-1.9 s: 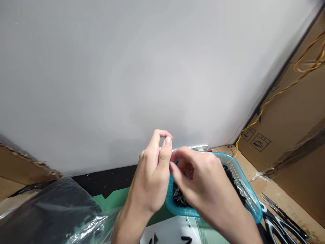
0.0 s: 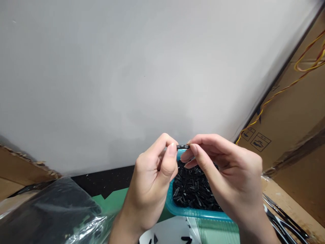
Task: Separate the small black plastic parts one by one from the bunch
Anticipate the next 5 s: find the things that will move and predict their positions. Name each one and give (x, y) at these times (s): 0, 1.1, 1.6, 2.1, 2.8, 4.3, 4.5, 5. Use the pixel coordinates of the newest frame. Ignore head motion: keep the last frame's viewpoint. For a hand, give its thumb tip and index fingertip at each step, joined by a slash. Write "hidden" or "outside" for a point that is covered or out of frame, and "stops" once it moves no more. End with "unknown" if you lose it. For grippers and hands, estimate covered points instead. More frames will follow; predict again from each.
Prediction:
small black plastic part: (183, 146) (182, 159) (175, 156) (179, 158) (180, 156) (179, 151) (179, 149) (180, 148)
left hand: (177, 141)/(175, 165) (176, 151)/(172, 175) (167, 147)/(164, 175) (171, 148)/(168, 175) (174, 151)/(169, 171) (173, 145)/(174, 168) (172, 141)/(173, 167) (178, 140)/(171, 170)
right hand: (192, 149)/(186, 151) (188, 163)/(187, 184) (193, 159)/(185, 167) (186, 165)/(175, 173) (185, 157)/(183, 176) (184, 156)/(175, 156) (184, 157)/(175, 153) (187, 149)/(178, 152)

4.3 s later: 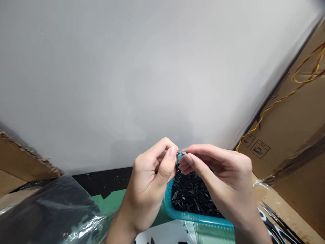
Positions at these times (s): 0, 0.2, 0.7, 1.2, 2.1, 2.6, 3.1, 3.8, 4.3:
left hand: (176, 147)/(176, 169) (175, 144)/(175, 168) (180, 143)/(173, 171) (158, 135)/(177, 144) unknown
right hand: (186, 158)/(177, 157) (185, 159)/(178, 155) (188, 152)/(180, 154) (186, 156)/(186, 165) (171, 173)/(167, 180) (187, 150)/(186, 159) (188, 147)/(189, 158) (188, 148)/(182, 146) (188, 150)/(183, 154)

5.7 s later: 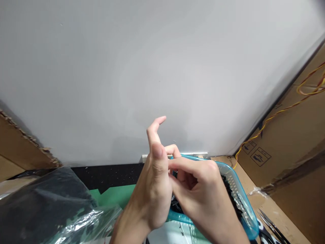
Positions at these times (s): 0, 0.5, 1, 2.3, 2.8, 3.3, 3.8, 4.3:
small black plastic part: hidden hidden hidden hidden hidden hidden (161, 170) (184, 151)
left hand: (157, 134)/(166, 119) (181, 136)/(179, 151) (186, 138)/(181, 156) (188, 140)/(184, 152) (183, 138)/(183, 159) (152, 133)/(164, 136) (163, 140)/(167, 136) (172, 138)/(170, 154)
right hand: (168, 174)/(161, 183) (196, 149)/(196, 154) (190, 148)/(186, 149) (194, 145)/(187, 151) (194, 143)/(194, 166) (166, 181)/(167, 186) (167, 168)/(160, 169) (189, 154)/(185, 155)

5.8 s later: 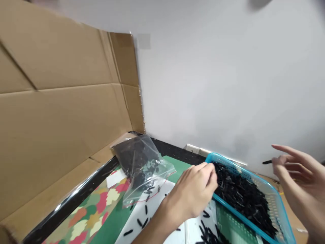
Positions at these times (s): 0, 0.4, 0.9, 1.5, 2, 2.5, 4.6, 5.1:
bunch of small black plastic parts: hidden hidden hidden hidden hidden hidden (149, 166) (161, 197)
left hand: (215, 173)/(211, 185) (152, 210)/(161, 211) (151, 206)/(159, 201) (154, 172)/(150, 163) (154, 164)/(148, 157) (156, 164)/(149, 159) (153, 146)/(155, 146) (167, 171)/(171, 173)

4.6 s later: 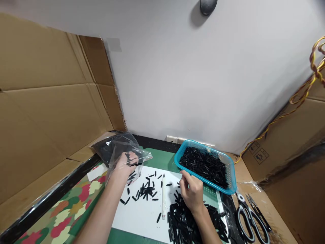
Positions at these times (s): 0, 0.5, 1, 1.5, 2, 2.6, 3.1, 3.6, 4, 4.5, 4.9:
bunch of small black plastic parts: (129, 160) (139, 181) (165, 135) (164, 129) (166, 127) (181, 124) (183, 123) (183, 124) (183, 123) (179, 122) (175, 125)
small black plastic part: hidden hidden hidden (170, 132) (182, 124) (194, 117) (194, 117) (195, 117) (194, 117) (187, 113) (181, 114)
left hand: (131, 142)/(134, 141) (144, 160)/(148, 161) (166, 118)/(167, 122) (167, 120)/(163, 121) (169, 117)/(165, 118) (193, 111)/(188, 125) (195, 111)/(191, 123) (195, 114)/(192, 124) (195, 113)/(191, 124) (189, 110)/(185, 119) (179, 113)/(178, 117)
right hand: (178, 177)/(180, 173) (156, 195)/(157, 190) (168, 144)/(164, 143) (172, 130)/(169, 131) (185, 126)/(183, 126) (197, 118)/(196, 118) (197, 118)/(196, 118) (197, 118)/(197, 118) (194, 116)/(194, 118) (188, 124)/(188, 130) (178, 136)/(177, 141)

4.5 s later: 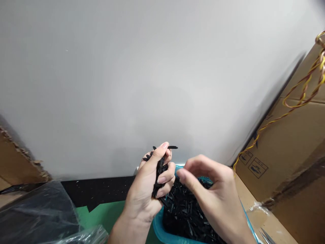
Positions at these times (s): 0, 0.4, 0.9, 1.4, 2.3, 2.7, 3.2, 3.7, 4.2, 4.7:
bunch of small black plastic parts: (159, 173) (150, 170) (174, 177) (174, 177) (173, 178) (174, 177) (172, 173) (172, 173) (167, 170) (166, 171)
small black plastic part: (172, 147) (160, 144) (189, 153) (187, 152) (198, 155) (194, 156) (189, 157) (190, 157) (194, 159) hidden
left hand: (178, 143)/(169, 156) (155, 142)/(156, 154) (191, 148)/(185, 161) (188, 148)/(184, 160) (186, 147)/(184, 161) (191, 148)/(188, 163) (189, 149)/(182, 165) (189, 149)/(183, 165) (183, 145)/(179, 162) (183, 145)/(175, 156)
right hand: (177, 170)/(180, 183) (161, 201)/(161, 217) (183, 173)/(182, 192) (183, 170)/(182, 181) (200, 155)/(198, 153) (194, 159)/(195, 157) (192, 158)/(189, 157) (195, 156)/(197, 157) (199, 158)/(201, 160) (174, 182)/(174, 180)

